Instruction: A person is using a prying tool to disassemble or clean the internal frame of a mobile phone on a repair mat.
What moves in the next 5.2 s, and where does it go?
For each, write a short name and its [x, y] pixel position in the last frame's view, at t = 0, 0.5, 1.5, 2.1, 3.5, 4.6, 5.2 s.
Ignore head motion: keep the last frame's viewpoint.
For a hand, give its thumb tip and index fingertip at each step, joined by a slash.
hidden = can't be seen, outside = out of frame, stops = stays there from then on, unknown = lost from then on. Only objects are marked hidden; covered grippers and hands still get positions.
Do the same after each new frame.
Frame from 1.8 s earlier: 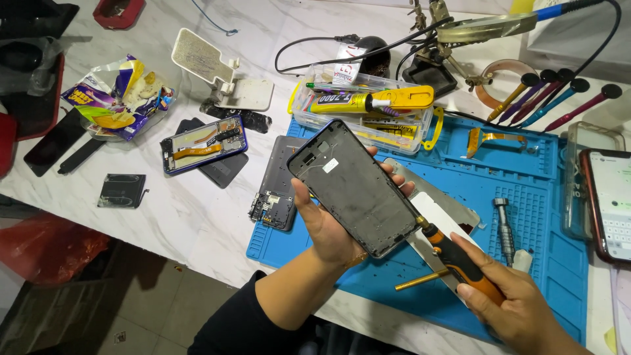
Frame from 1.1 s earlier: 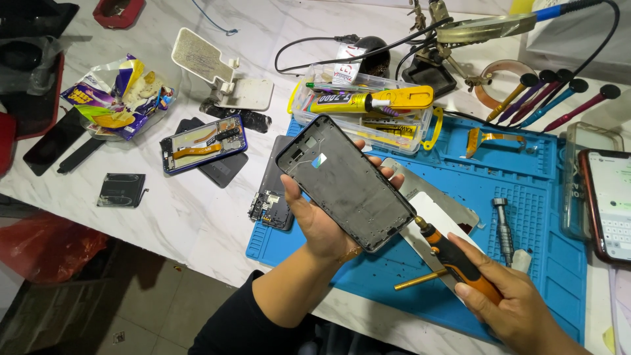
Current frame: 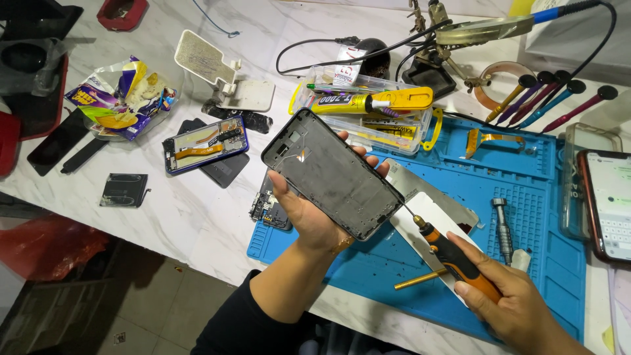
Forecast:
black phone frame: [332, 175] [337, 176] [351, 178] [352, 179] [347, 180] [354, 184] [354, 185]
left hand: [269, 173]/[340, 139] [274, 172]/[349, 139] [292, 174]/[365, 146] [292, 174]/[365, 147] [285, 173]/[359, 147] [293, 174]/[369, 151] [293, 174]/[370, 149]

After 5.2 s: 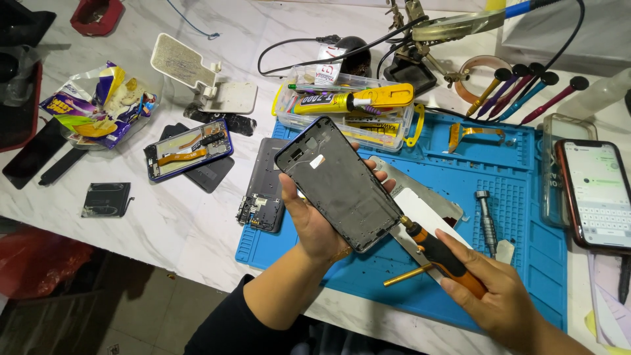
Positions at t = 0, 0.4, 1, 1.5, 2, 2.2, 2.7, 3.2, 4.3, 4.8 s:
black phone frame: [339, 184] [338, 183] [337, 184] [337, 184] [338, 185] [338, 185] [346, 188] [361, 194] [397, 218] [406, 226]
orange and black rotary tool: [445, 258] [443, 253] [442, 252] [441, 269] [424, 277] [421, 278] [426, 279] [433, 275] [476, 237] [502, 234]
left hand: [277, 177]/[353, 148] [278, 172]/[351, 149] [277, 173]/[350, 151] [273, 176]/[348, 148] [272, 179]/[349, 149] [273, 179]/[348, 148] [283, 177]/[362, 154] [308, 179]/[386, 163] [357, 184]/[431, 203] [373, 182]/[445, 196]
right hand: [444, 286]/[443, 232] [444, 281]/[444, 227] [443, 280]/[443, 224] [446, 293]/[441, 241] [433, 297]/[424, 248] [429, 298]/[419, 248] [432, 296]/[420, 247] [435, 294]/[426, 244] [458, 263]/[473, 208] [567, 218]/[562, 181]

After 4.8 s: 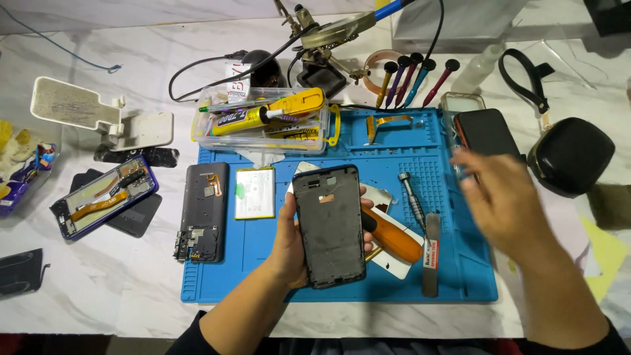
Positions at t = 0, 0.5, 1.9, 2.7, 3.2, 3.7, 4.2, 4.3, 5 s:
black phone frame: [330, 227] [319, 222] [310, 218] stops
left hand: [289, 193]/[362, 189] [269, 192]/[347, 179] [255, 191]/[335, 174] stops
right hand: [467, 184]/[457, 152] [525, 153]/[519, 123] [528, 173]/[525, 148] [497, 172]/[523, 127] [503, 166]/[534, 122] [519, 160]/[545, 121] [528, 165]/[546, 123] [536, 167]/[546, 126] [529, 171]/[543, 122]

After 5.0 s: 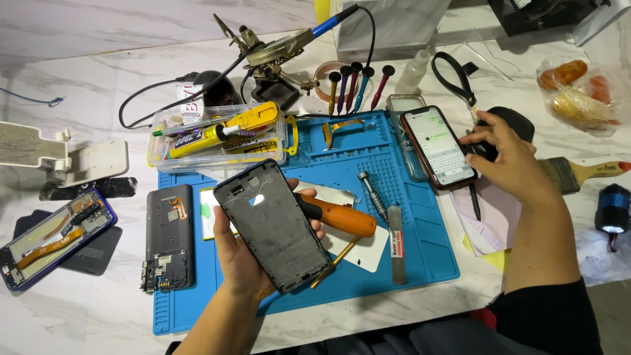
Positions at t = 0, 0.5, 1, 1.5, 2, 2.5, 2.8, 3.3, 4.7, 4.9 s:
right hand: [468, 158]/[473, 114] [437, 162]/[460, 115] [444, 157]/[466, 114] [458, 153]/[477, 111] [456, 172]/[471, 110] [461, 157]/[471, 111] [442, 161]/[465, 113] [459, 154]/[471, 115] [450, 168]/[466, 112] [437, 159]/[467, 110]

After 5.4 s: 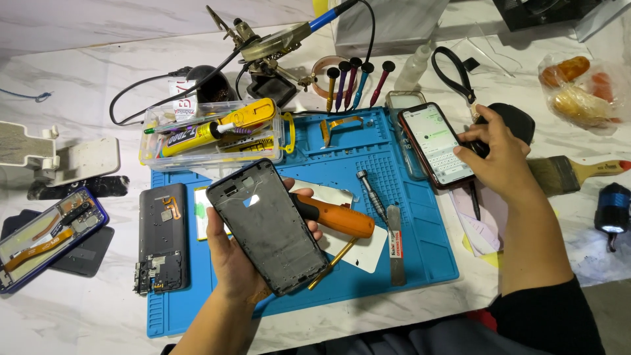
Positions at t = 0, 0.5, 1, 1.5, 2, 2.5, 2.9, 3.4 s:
right hand: [456, 152]/[474, 109] [463, 155]/[475, 110] [440, 157]/[467, 110] [464, 156]/[476, 112] [465, 154]/[479, 110] [448, 162]/[476, 105] [449, 167]/[470, 110] [465, 153]/[477, 110]

